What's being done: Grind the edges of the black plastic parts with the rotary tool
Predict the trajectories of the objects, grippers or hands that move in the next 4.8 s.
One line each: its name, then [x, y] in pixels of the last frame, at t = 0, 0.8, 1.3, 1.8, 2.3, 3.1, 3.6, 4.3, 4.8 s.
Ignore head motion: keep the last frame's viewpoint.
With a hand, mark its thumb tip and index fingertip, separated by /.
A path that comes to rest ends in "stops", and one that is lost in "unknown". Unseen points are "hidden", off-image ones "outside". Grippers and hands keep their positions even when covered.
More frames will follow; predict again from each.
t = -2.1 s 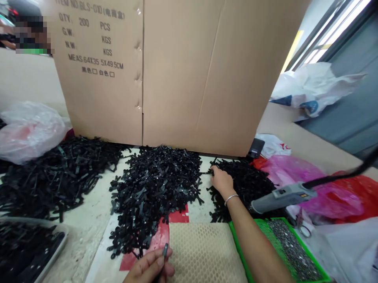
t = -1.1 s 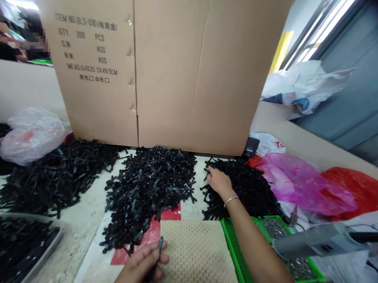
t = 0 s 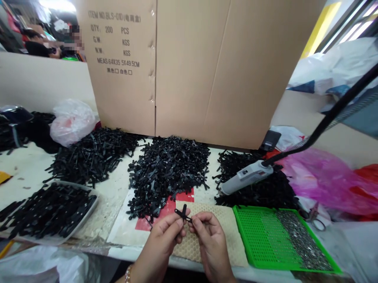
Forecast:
black plastic linkage part: [184, 214] [178, 223] [176, 224] [179, 228] [178, 227] [182, 226] [180, 223] [180, 217] [173, 211]
short black plastic link: hidden [205, 183] [180, 201] [181, 204] [183, 204] [185, 203] [184, 200] [184, 195] [185, 195]
left hand: [186, 219]/[188, 213] [180, 212]/[184, 221] [179, 211]/[186, 225] [182, 219]/[185, 234] [184, 219]/[184, 236] [186, 217]/[187, 233] [185, 214]/[184, 230] [184, 208]/[183, 222] [177, 205]/[167, 195]
right hand: [195, 220]/[197, 220] [208, 186]/[204, 184] [184, 198]/[184, 186] [184, 205]/[184, 195] [184, 211]/[184, 197] [185, 208]/[184, 195] [184, 205]/[182, 194] [182, 199]/[183, 190] [184, 197]/[190, 186]

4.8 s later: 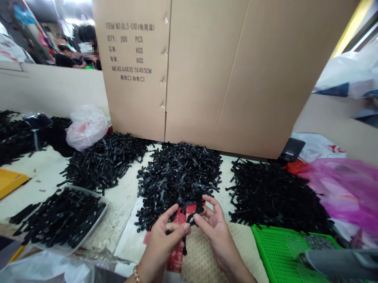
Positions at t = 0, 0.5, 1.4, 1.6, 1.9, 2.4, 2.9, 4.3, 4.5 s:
grey corded electric rotary tool: [344, 262] [344, 262] [344, 262] [344, 262] [344, 262] [344, 262] [344, 262] outside outside
black plastic linkage part: [185, 226] [182, 225] [188, 224] [187, 224] [188, 223] [187, 222] [187, 221] [202, 226] [240, 243]
left hand: [190, 221]/[177, 206] [186, 218]/[172, 202] [189, 219]/[188, 216] [190, 220]/[188, 217] [191, 219]/[188, 216] [189, 216]/[186, 214] [190, 214]/[187, 212] [203, 225]/[205, 222] [253, 245]/[241, 240]
right hand: [197, 212]/[203, 198] [194, 213]/[200, 210] [194, 222]/[195, 219] [195, 220]/[197, 215] [195, 218]/[199, 213] [195, 216]/[198, 211] [196, 213]/[197, 208] [331, 254]/outside unknown

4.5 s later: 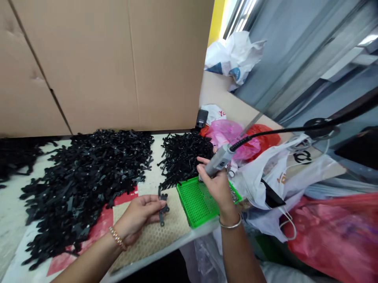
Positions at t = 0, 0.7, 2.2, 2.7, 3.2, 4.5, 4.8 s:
grey corded electric rotary tool: [225, 174] [232, 177] hidden hidden [225, 175] [206, 175] [208, 176]
black plastic linkage part: [162, 208] [173, 205] hidden hidden [171, 207] stops
left hand: [169, 204]/[164, 205] [181, 203]/[174, 203] unknown

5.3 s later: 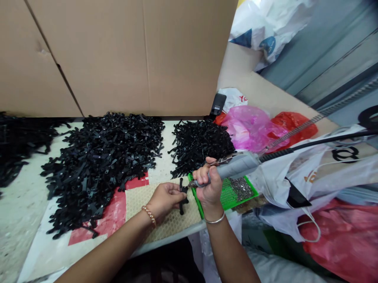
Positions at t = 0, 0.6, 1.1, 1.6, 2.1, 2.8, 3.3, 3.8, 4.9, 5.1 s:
grey corded electric rotary tool: [229, 169] [230, 169] [230, 168] [231, 169] [230, 169] [219, 167] [269, 176] [251, 171] [250, 175] [275, 177]
right hand: [213, 167]/[208, 162] [212, 166]/[207, 161] [212, 166]/[207, 161] [212, 166]/[207, 162] [210, 167]/[206, 162] [200, 168]/[198, 168] [232, 171]/[230, 161] [235, 169]/[233, 165] [233, 170]/[232, 168] [249, 172]/[244, 167]

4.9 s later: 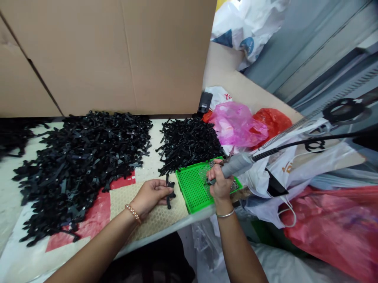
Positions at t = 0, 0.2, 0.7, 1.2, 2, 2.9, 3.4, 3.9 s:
grey corded electric rotary tool: [232, 167] [251, 167] [208, 172] [209, 173] [207, 177] [225, 179] [236, 171] [233, 170]
right hand: [216, 164]/[216, 162] [229, 164]/[225, 160] [189, 171]/[187, 167] [188, 174]/[187, 169] [187, 176]/[186, 171] [198, 176]/[199, 169] [219, 166]/[220, 165] [217, 167]/[218, 164]

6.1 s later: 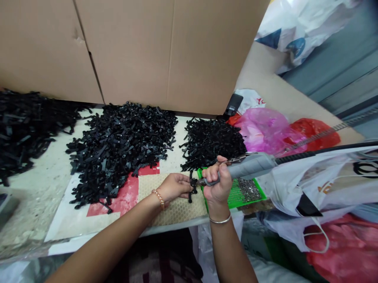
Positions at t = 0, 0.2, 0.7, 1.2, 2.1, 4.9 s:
black plastic linkage part: [191, 186] [192, 185] [192, 186] [192, 186] [192, 186] outside
left hand: [198, 190]/[194, 184] [199, 191]/[194, 184] [199, 190]/[194, 184] [199, 191]/[195, 184] [199, 190]/[195, 184] outside

